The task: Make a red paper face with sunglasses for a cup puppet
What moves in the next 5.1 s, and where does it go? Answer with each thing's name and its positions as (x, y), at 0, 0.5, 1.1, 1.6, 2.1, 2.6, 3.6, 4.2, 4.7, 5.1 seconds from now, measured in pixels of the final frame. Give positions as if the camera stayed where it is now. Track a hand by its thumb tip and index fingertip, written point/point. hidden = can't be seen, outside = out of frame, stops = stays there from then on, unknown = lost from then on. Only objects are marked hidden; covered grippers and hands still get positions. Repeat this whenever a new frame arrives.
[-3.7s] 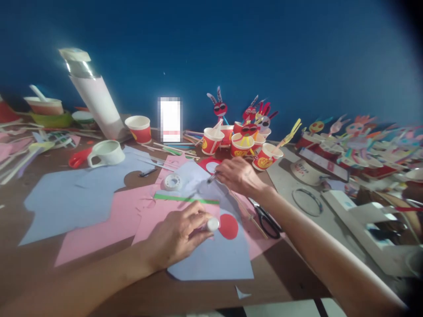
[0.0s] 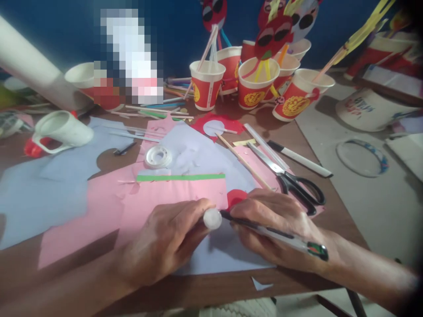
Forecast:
clear pen with black grip: (272, 233) (268, 267) (251, 282) (274, 258) (270, 204) (212, 157) (181, 171) (182, 165) (203, 159) (218, 160)
small white glue bottle: (211, 219) (215, 213) (216, 214) (216, 213) (216, 214) (216, 212) (215, 212) stops
right hand: (239, 221)/(235, 224) (233, 244)/(231, 252) (222, 251)/(220, 256) (233, 240)/(233, 244) (232, 212)/(232, 217) (203, 188)/(209, 189) (197, 208)/(214, 195) (194, 196)/(200, 195) (202, 191)/(205, 194) (211, 190)/(212, 194)

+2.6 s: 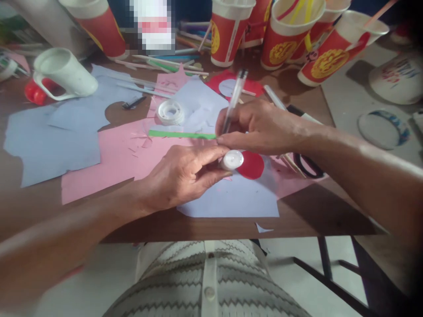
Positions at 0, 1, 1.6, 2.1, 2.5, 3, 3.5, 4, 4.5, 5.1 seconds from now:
clear pen with black grip: (233, 106) (202, 114) (200, 114) (223, 108) (239, 110) (278, 129) (314, 118) (334, 99) (352, 94) (340, 96)
small white glue bottle: (232, 160) (230, 161) (230, 161) (229, 160) (229, 159) (222, 157) (189, 128) (220, 141) (237, 143) (241, 148)
left hand: (230, 173)/(232, 162) (228, 174)/(233, 163) (227, 174)/(235, 163) (227, 173)/(237, 159) (228, 173)/(237, 159) (224, 171)/(225, 162) (192, 138)/(194, 139) (226, 152)/(227, 144) (248, 158)/(246, 156) (248, 159)/(244, 160)
right hand: (220, 138)/(224, 143) (215, 154)/(231, 144) (209, 148)/(214, 149) (218, 143)/(219, 147) (228, 142)/(227, 147) (252, 152)/(250, 161) (275, 118)/(272, 115) (307, 100)/(283, 111) (320, 96)/(297, 112) (309, 100)/(292, 114)

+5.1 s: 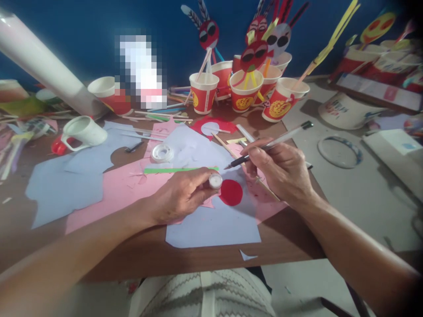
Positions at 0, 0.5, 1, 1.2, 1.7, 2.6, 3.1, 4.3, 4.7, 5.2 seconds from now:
clear pen with black grip: (268, 146) (264, 183) (254, 181) (252, 181) (254, 172) (246, 156) (218, 145) (266, 142) (242, 261) (223, 235)
right hand: (250, 149)/(244, 157) (244, 188)/(239, 195) (239, 184)/(234, 190) (236, 185)/(232, 191) (240, 177)/(239, 186) (227, 167)/(231, 177) (213, 162)/(215, 170) (251, 150)/(246, 157) (229, 236)/(221, 237) (219, 217)/(213, 219)

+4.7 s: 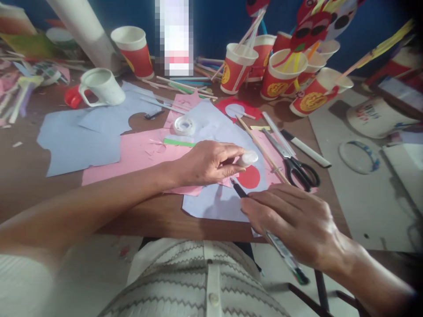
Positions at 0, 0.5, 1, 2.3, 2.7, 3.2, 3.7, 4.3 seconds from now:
clear pen with black grip: (268, 231) (244, 209) (239, 208) (270, 214) (280, 205) (291, 197) (288, 199) (276, 204)
right hand: (255, 209)/(246, 209) (242, 192)/(233, 194) (241, 191)/(232, 194) (260, 197)/(248, 197) (264, 196)/(259, 200) (266, 190)/(261, 188) (263, 190)/(259, 190) (254, 194)/(249, 195)

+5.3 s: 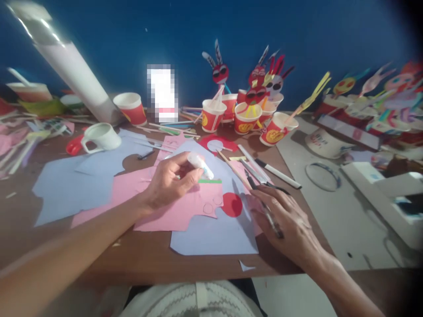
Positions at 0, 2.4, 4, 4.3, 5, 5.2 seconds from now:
clear pen with black grip: (264, 205) (231, 170) stops
small white glue bottle: (200, 166) (125, 157) stops
black-handled scissors: (255, 178) (252, 188) (236, 175) (273, 153) (232, 151) (224, 164)
pink paper with green stripe: (185, 205) (185, 205) (189, 212) (220, 186) (181, 166) (173, 165)
right hand: (259, 210)/(250, 193) (257, 211)/(248, 186) (217, 200)/(230, 184) (238, 174)/(249, 164) (215, 168)/(224, 155) (215, 178)/(215, 170)

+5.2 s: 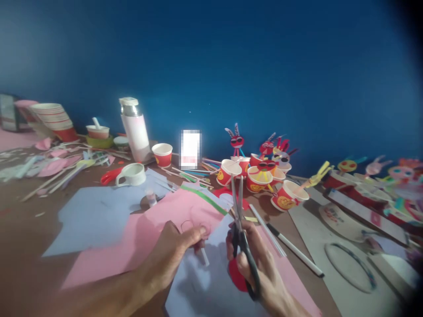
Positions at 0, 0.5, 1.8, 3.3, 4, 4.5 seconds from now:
black-handled scissors: (240, 231) (226, 244) (214, 254) (215, 258) stops
pink paper with green stripe: (188, 214) (174, 197) (188, 215) (193, 212) stops
left hand: (207, 226)/(202, 251) (180, 210)/(182, 222) (201, 231)/(199, 249) (201, 229)/(201, 247) (202, 231)/(202, 241) (201, 233)/(201, 239)
right hand: (233, 249)/(231, 235) (224, 256)/(217, 253) (221, 293)/(213, 274) (219, 286)/(213, 270) (216, 287)/(212, 271) (216, 289)/(212, 272)

